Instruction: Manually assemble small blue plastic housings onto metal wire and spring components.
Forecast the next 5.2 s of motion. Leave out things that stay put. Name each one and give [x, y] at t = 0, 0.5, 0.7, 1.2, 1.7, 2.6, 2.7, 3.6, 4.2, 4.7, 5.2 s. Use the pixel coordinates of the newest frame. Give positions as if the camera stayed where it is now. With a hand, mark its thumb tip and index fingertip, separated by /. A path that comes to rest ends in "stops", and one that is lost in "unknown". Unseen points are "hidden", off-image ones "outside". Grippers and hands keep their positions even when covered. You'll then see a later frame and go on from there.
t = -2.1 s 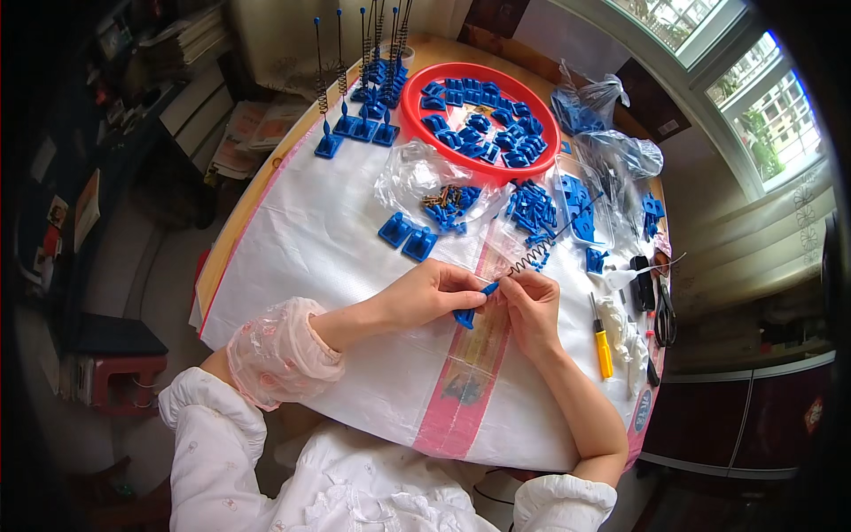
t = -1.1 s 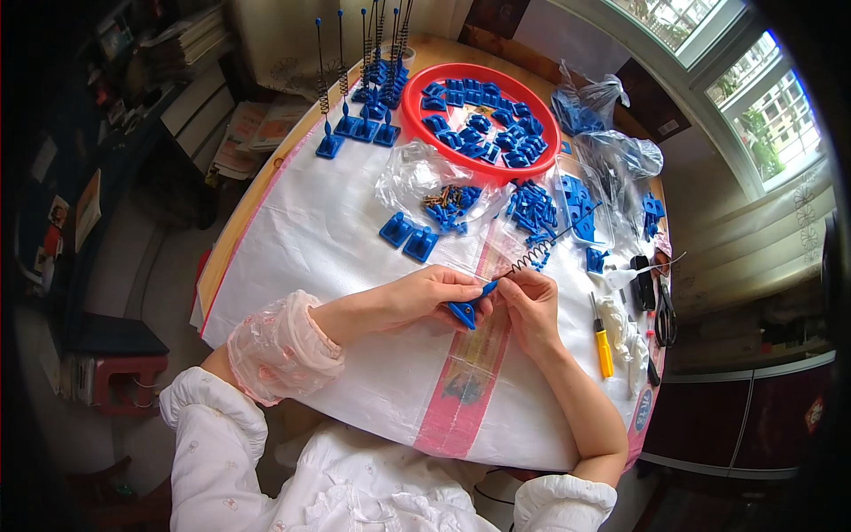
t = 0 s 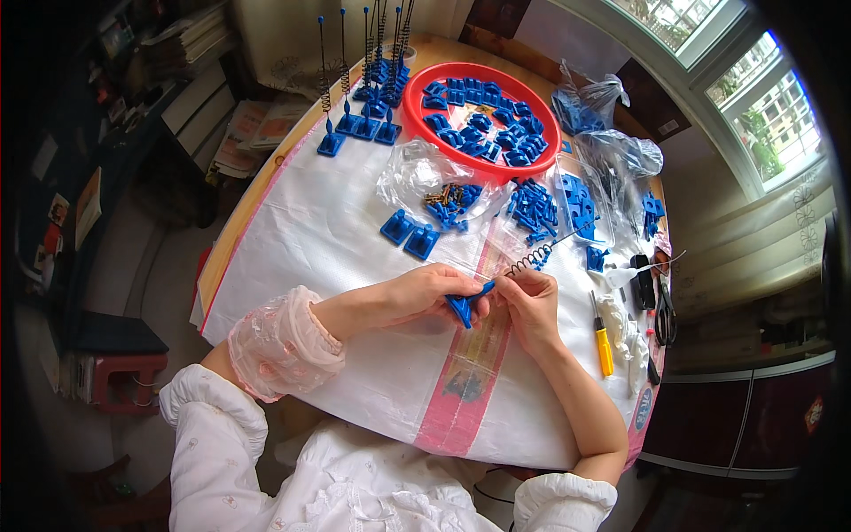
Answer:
blue plastic base with spring wire antenna: [489, 286] [487, 287] [489, 290] [488, 295] [488, 293] [479, 266] [481, 265] [480, 275] [490, 275] [484, 260] [482, 269]
small knife with black handle: [649, 359] [649, 359] [649, 359] [649, 359] [649, 359] [649, 359] [649, 359] [649, 356] [672, 354] [551, 289] [524, 300]
left hand: [479, 284]/[485, 311] [481, 299]/[482, 299] [482, 300]/[488, 305] [480, 302]/[488, 314] [479, 297]/[489, 310] [472, 271]/[487, 285] [474, 273]/[487, 285] [476, 293]/[486, 294] [482, 292]/[496, 293] [480, 275]/[493, 275] [479, 290]/[489, 285]
right hand: [497, 280]/[496, 285] [497, 281]/[497, 284] [497, 280]/[498, 285] [497, 285]/[499, 290] [497, 283]/[497, 288] [573, 254]/[575, 240] [625, 256]/[631, 242] [650, 365]/[658, 353] [672, 368]/[676, 363] [554, 305]/[564, 283] [523, 311]/[533, 293]

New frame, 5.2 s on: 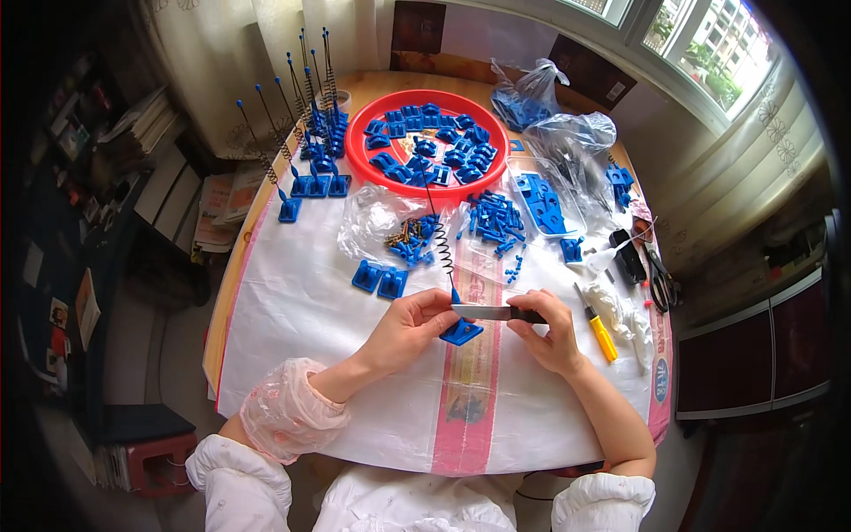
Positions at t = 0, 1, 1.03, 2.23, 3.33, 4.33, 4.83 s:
blue plastic base with spring wire antenna: [455, 295] [456, 298] [456, 298] [457, 298] [471, 304] stops
right hand: [508, 324]/[512, 304] [505, 325]/[510, 305] [505, 325]/[510, 305] [517, 315]/[512, 305] [513, 319]/[510, 318] stops

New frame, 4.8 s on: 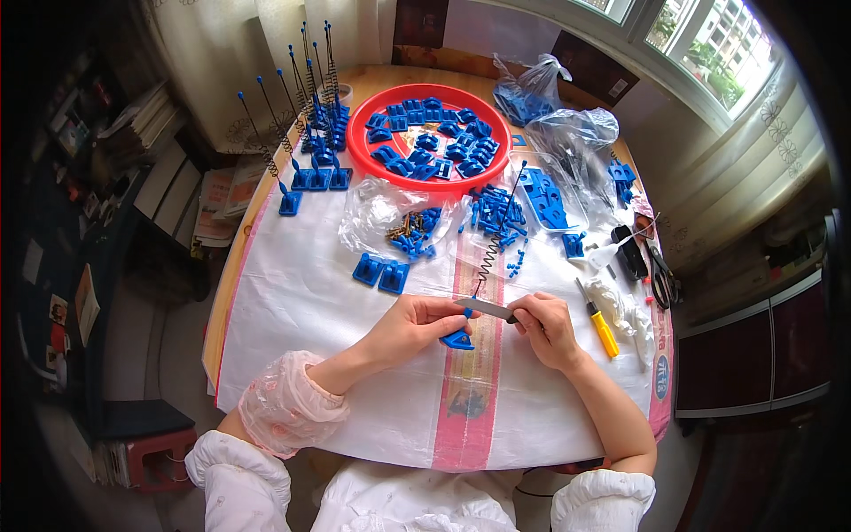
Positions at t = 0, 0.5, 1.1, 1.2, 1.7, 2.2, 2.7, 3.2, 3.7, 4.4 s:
blue plastic base with spring wire antenna: [473, 299] [473, 299] [473, 299] [474, 300] [472, 306] [473, 307] [475, 312] [474, 313] [474, 310] [477, 330]
small knife with black handle: [503, 314] [503, 314] [502, 314] [503, 314] [711, 264] [667, 357] [664, 361] [652, 356] [646, 366] [646, 366]
left hand: [462, 323]/[477, 314] [463, 322]/[478, 311] [463, 323]/[477, 313] [463, 324]/[477, 314] [467, 324]/[477, 311] [468, 324]/[478, 311] [468, 329]/[477, 317] [468, 329]/[477, 317] [469, 327]/[478, 315] [473, 347]/[481, 322]
right hand: [516, 313]/[512, 314] [515, 315]/[512, 314] [515, 314]/[512, 314] [517, 313]/[513, 315] [719, 272]/[706, 261] [671, 362]/[678, 363] [665, 368]/[674, 363] [653, 364]/[661, 356] [557, 329]/[555, 318] [489, 332]/[485, 322]

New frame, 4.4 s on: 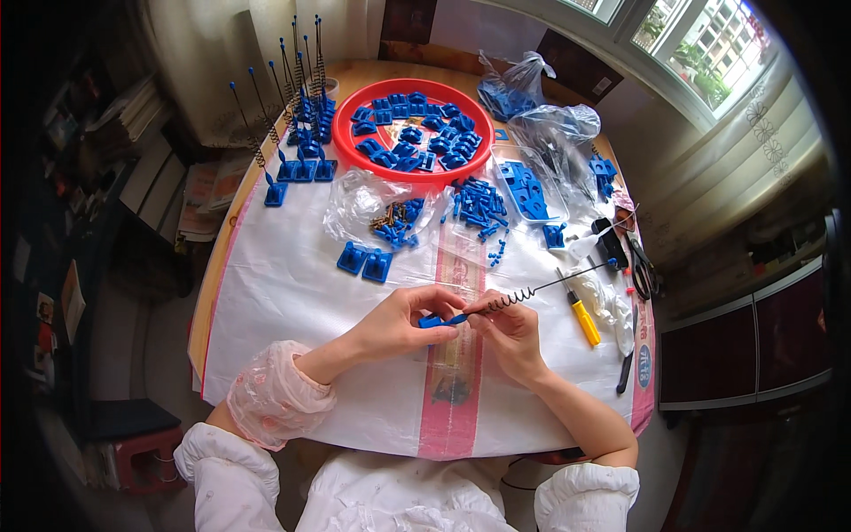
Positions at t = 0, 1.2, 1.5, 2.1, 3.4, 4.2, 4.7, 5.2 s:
left hand: [456, 334]/[464, 309] [454, 323]/[459, 318] [454, 326]/[459, 320] [453, 327]/[458, 321] [455, 335]/[460, 332] stops
right hand: [472, 320]/[468, 310] [471, 321]/[468, 311] [472, 323]/[468, 315] [470, 327]/[467, 315] [468, 334]/[469, 325] stops

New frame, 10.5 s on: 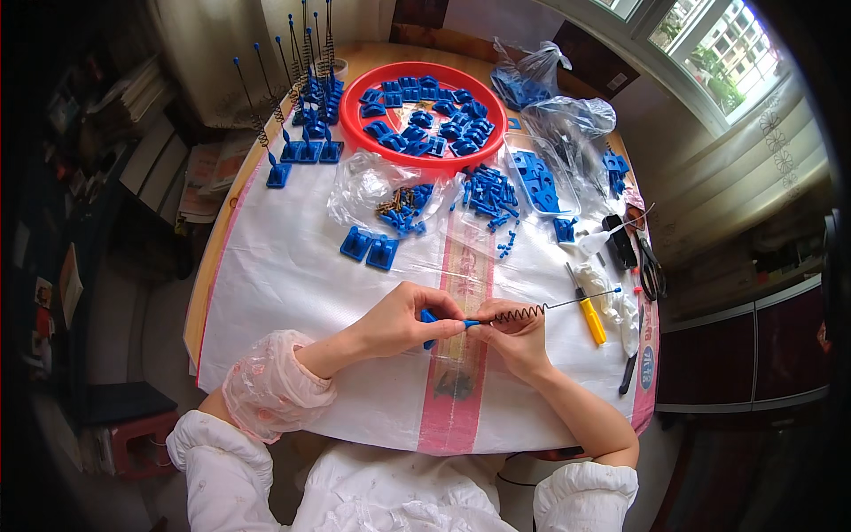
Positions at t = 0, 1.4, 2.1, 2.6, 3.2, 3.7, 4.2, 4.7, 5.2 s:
blue plastic base with spring wire antenna: [472, 323] [469, 320] [470, 320] [472, 315] [470, 313] [472, 316] [490, 303] [506, 300] [492, 309]
left hand: [459, 331]/[461, 327] [461, 329]/[463, 327] [460, 329]/[463, 326] [463, 325]/[468, 315] [459, 325]/[461, 324] [462, 326]/[464, 333] [451, 288]/[473, 308] [448, 282]/[472, 307] [458, 301]/[475, 304]
right hand: [471, 330]/[471, 320] [473, 323]/[471, 316] [474, 323]/[471, 317] [479, 316]/[477, 312] [479, 314]/[475, 306] [479, 314]/[474, 314] [502, 293]/[492, 298] [515, 292]/[502, 292] [503, 302]/[497, 299]

